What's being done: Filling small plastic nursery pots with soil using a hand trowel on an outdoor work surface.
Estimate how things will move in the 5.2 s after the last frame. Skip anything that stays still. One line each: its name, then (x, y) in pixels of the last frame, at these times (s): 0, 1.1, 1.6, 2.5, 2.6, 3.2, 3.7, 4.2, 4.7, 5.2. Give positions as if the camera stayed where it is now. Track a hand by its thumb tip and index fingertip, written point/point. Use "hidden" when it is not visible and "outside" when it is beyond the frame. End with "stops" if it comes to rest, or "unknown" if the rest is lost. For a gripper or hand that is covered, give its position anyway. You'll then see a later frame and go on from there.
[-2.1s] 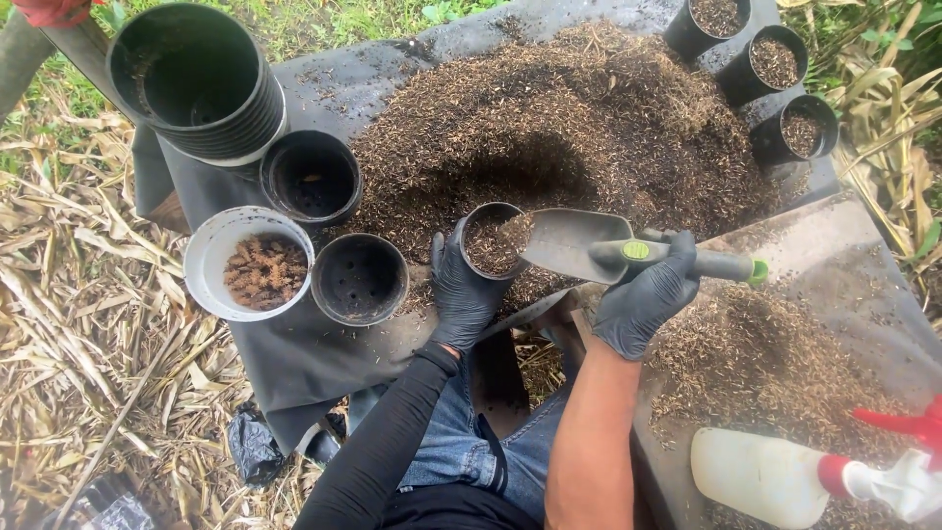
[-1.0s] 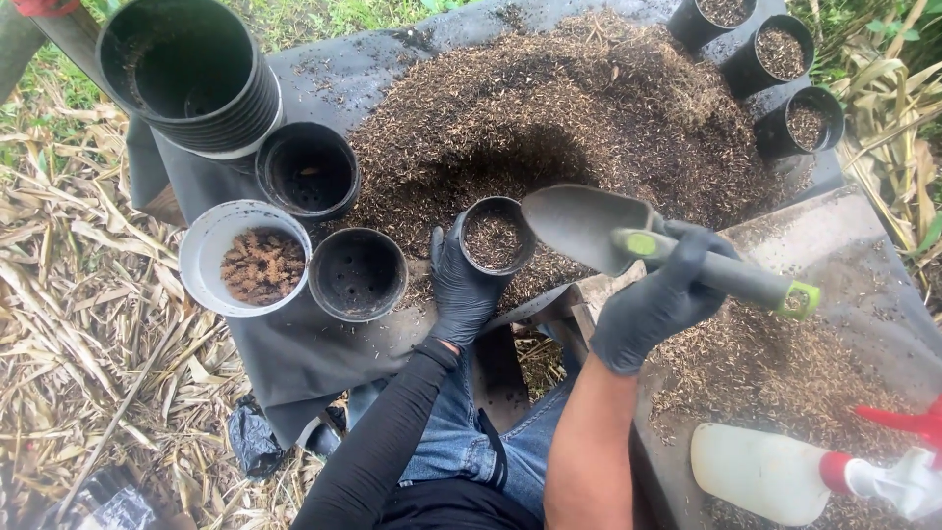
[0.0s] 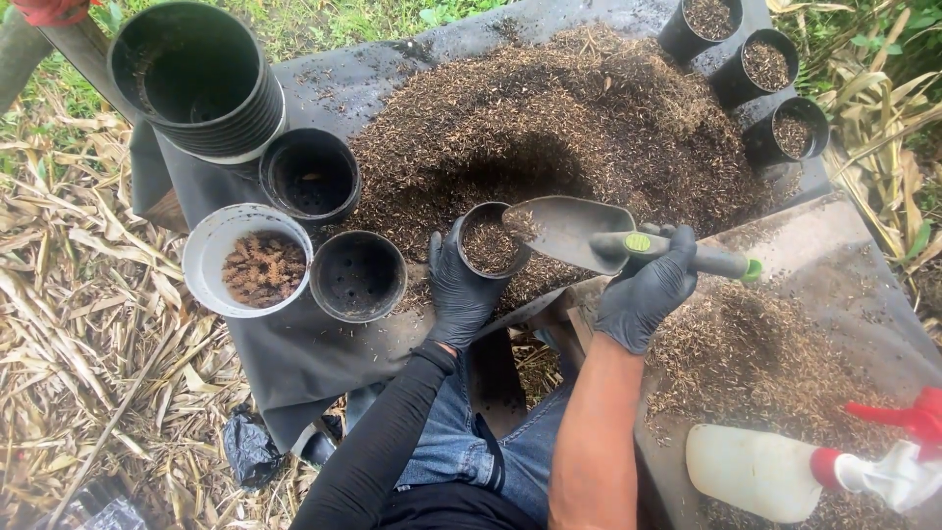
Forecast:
grey and green hand trowel: (624, 243) (648, 234) (595, 214) (629, 236) (629, 235) (641, 247) (642, 255) (633, 268) stops
left hand: (525, 260)/(467, 217) (526, 264)/(467, 219) (524, 264)/(464, 219) (528, 260)/(468, 215) (530, 260)/(466, 216) (526, 264)/(467, 219) (521, 268)/(466, 217) (519, 269)/(462, 217) (512, 276)/(448, 221) (466, 269)/(408, 221)
right hand: (684, 221)/(676, 229) (699, 208)/(681, 217) (642, 186)/(628, 195) (684, 203)/(684, 214) (680, 199)/(685, 211) (681, 205)/(676, 220) (692, 233)/(689, 230) (715, 311)/(770, 328) (476, 247)/(476, 213) (237, 209)/(202, 177)

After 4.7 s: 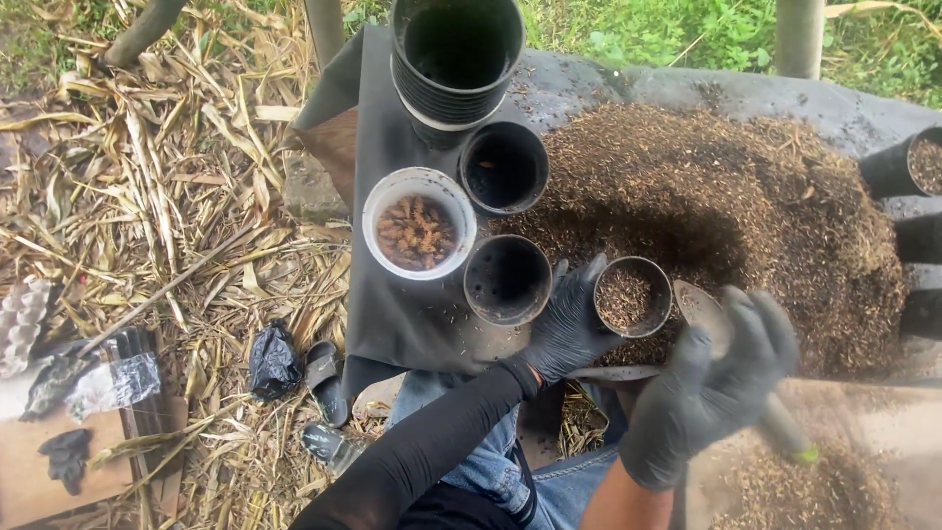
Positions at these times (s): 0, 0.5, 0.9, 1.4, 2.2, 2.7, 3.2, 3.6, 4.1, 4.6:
left hand: (632, 335)/(602, 260) (593, 309)/(562, 243) (564, 302)/(537, 247) (516, 309)/(496, 268) (616, 328)/(614, 288) (633, 326)/(612, 257) stops
right hand: (695, 320)/(729, 293) (486, 187)/(475, 148) (410, 216)/(413, 219) (395, 208)/(378, 195) (533, 232)/(535, 198) (653, 305)/(652, 290) (637, 308)/(632, 304) stops

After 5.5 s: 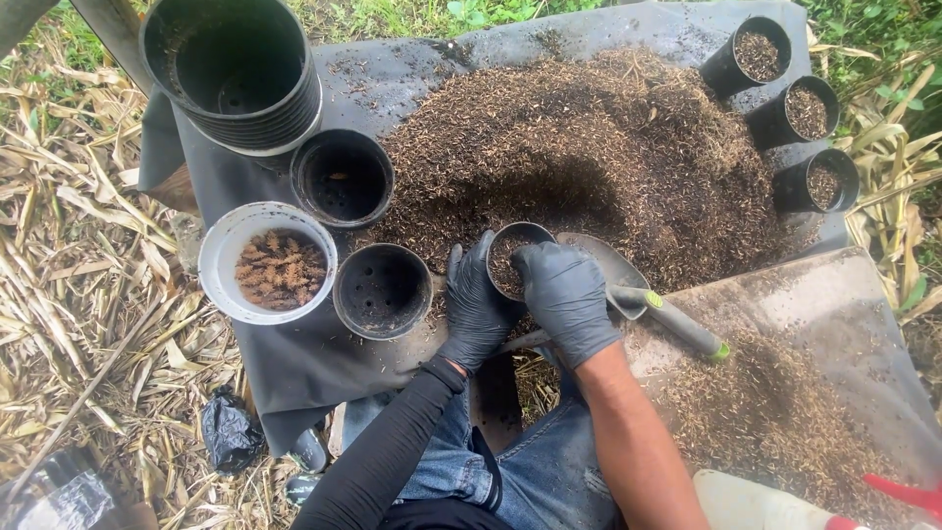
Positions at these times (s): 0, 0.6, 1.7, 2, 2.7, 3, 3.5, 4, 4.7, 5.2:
grey and green hand trowel: (645, 297) (645, 297) (645, 297) (624, 268) (651, 294) (667, 270) (611, 249) (636, 255) (646, 283) (623, 256)
left hand: (527, 295)/(490, 231) (534, 289)/(489, 232) (537, 295)/(492, 235) (543, 291)/(491, 234) stops
right hand: (530, 269)/(528, 268) (549, 254)/(529, 247) (703, 318)/(746, 284) (623, 258)/(641, 249) (630, 314)/(645, 315) (637, 282)/(650, 287) (581, 263)/(594, 263) (603, 270)/(623, 262) (649, 257)/(658, 263) (637, 240)/(645, 238)

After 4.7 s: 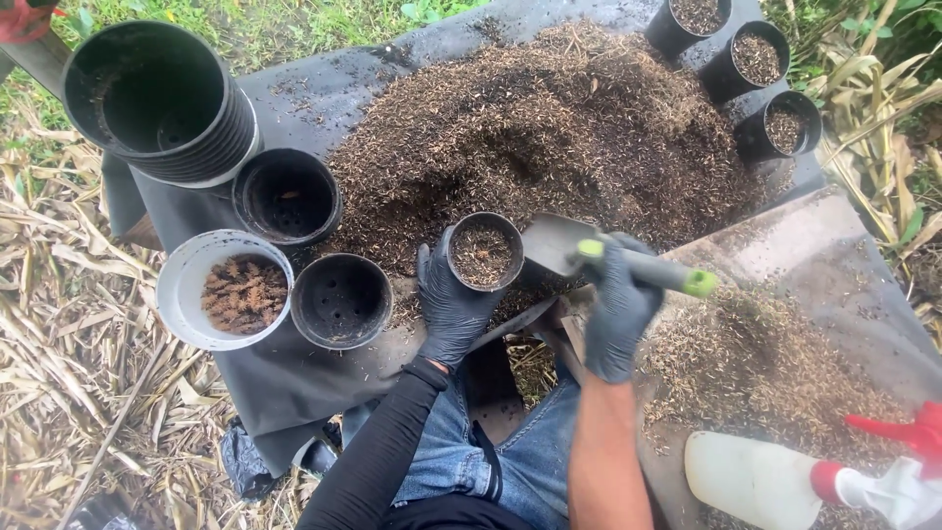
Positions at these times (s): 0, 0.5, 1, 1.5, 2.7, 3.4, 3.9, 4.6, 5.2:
grey and green hand trowel: (601, 255) (579, 232) (580, 241) (576, 234) (615, 238) (633, 231) (641, 216) (629, 202) (623, 196)
left hand: (514, 274)/(452, 228) (514, 273)/(453, 228) (512, 272)/(456, 227) (514, 273)/(457, 229) (519, 272)/(458, 224) (517, 274)/(455, 223) (513, 275)/(454, 226) (494, 280)/(443, 224) (483, 282)/(439, 225)
right hand: (598, 229)/(609, 233) (587, 214)/(598, 211) (648, 254)/(649, 249) (564, 214)/(580, 204) (624, 226)/(623, 222) (648, 219)/(645, 218) (658, 197)/(653, 194) (639, 188)/(633, 185) (631, 175)/(630, 172)

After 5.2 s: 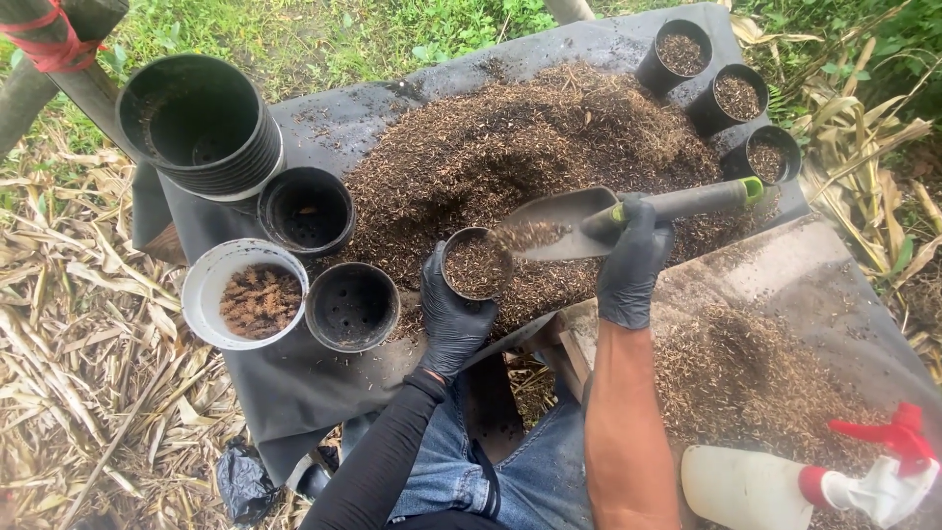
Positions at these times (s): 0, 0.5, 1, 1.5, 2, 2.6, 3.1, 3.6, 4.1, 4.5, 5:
grey and green hand trowel: (618, 216) (640, 214) (576, 233) (601, 240) (586, 228) (622, 226) (633, 222) (582, 228) (604, 237) (587, 232) (592, 225)
right hand: (625, 197)/(624, 195) (624, 201)/(625, 203) (577, 214)/(576, 219) (623, 221)/(619, 225) (591, 211)/(590, 213) (632, 208)/(630, 213) (636, 200)/(638, 206) (584, 205)/(584, 210) (626, 219)/(628, 226) (596, 211)/(600, 214) (592, 202)/(598, 205)

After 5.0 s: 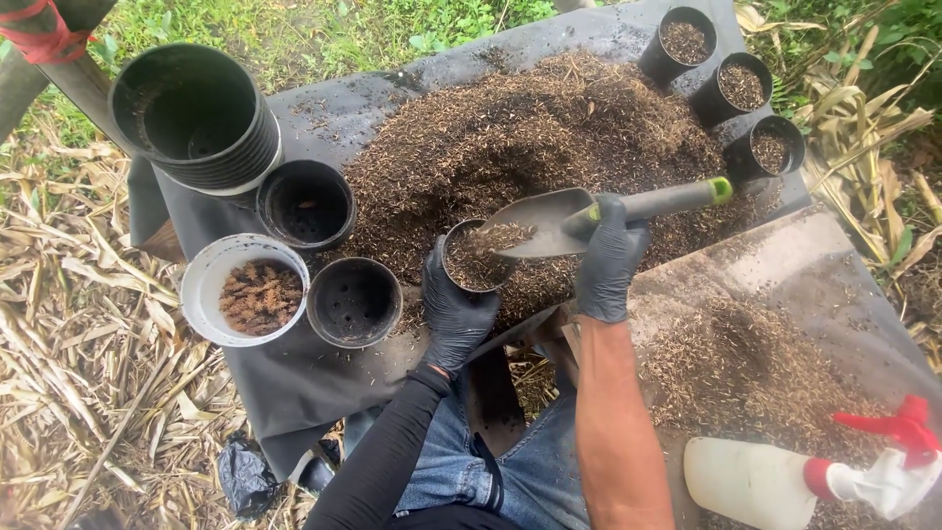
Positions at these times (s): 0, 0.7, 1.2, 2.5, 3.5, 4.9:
grey and green hand trowel: (595, 215) (600, 213) (607, 225) (580, 229) (632, 190) (585, 301)
right hand: (595, 192)/(600, 195) (600, 194)/(607, 195) (616, 202)/(613, 209) (593, 202)/(599, 209) (618, 175)/(631, 181) (545, 283)/(566, 278)

